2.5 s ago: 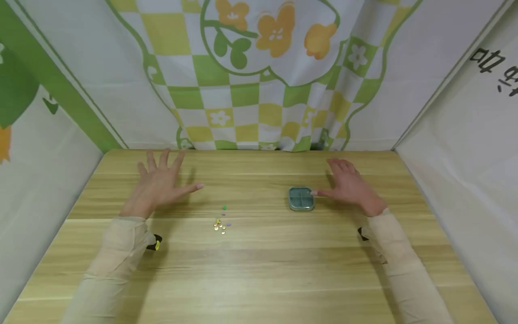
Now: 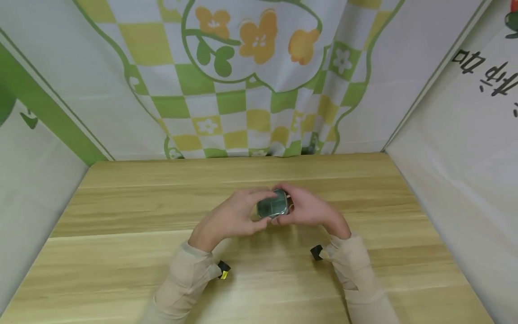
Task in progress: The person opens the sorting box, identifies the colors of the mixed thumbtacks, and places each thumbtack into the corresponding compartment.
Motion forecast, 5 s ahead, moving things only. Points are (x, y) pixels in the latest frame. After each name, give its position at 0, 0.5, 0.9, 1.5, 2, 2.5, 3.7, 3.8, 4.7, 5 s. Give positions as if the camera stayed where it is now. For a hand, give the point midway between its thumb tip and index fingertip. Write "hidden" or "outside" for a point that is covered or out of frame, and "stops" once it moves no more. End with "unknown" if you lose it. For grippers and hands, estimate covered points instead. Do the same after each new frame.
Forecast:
green four-compartment sorting box with clear hinged lid: (273, 204) (271, 208) (272, 212) (269, 213) (263, 216) (269, 212) stops
left hand: (266, 207) (265, 207) (261, 203) (251, 188) (251, 191) (245, 191) (209, 211) (212, 211) (211, 214) (208, 213)

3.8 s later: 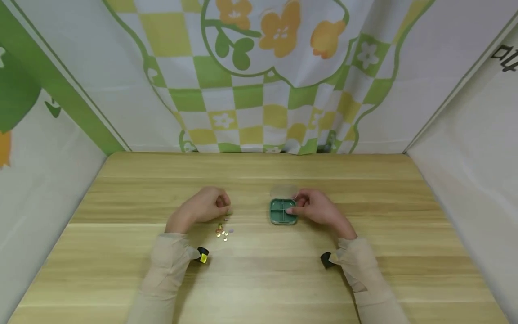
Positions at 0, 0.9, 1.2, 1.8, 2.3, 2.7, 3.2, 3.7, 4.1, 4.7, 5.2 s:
left hand: (224, 206) (223, 210) (220, 209) (225, 203) (245, 197) (264, 207) (281, 205) (287, 203) stops

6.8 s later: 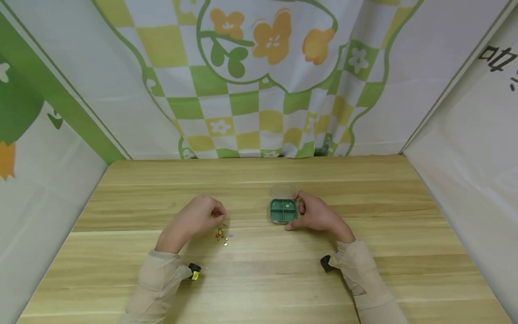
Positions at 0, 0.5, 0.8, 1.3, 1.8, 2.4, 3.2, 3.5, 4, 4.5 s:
left hand: (219, 216) (215, 226) (214, 226) (213, 227) (212, 227) (223, 223) (264, 211) (275, 209) (282, 204) (284, 203)

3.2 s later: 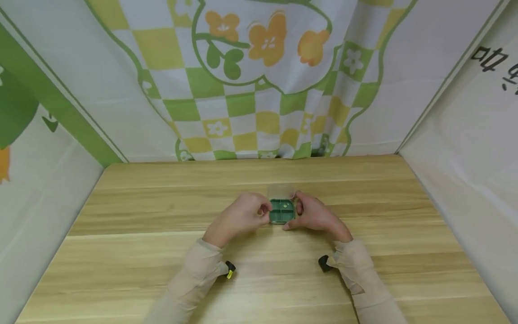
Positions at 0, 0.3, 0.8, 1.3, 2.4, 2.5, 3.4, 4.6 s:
left hand: (262, 212) (272, 210) (280, 204) (282, 204) (282, 203) (282, 203) (271, 207) (224, 225)

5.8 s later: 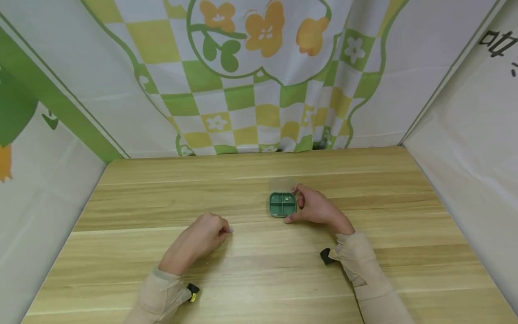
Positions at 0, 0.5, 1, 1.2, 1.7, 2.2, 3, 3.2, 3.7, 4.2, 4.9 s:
left hand: (223, 229) (221, 230) (219, 228) (223, 228) (237, 216) (255, 207) (281, 200) (282, 199) (284, 197) stops

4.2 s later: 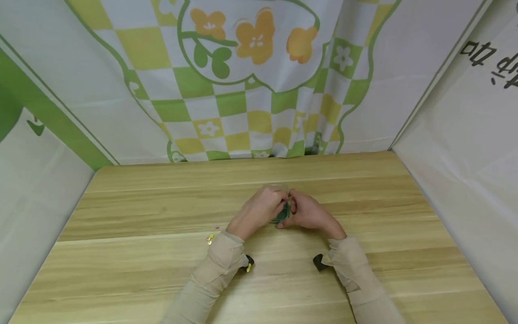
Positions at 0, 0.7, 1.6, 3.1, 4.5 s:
left hand: (278, 201) (278, 201) (250, 208) (205, 230) (206, 230)

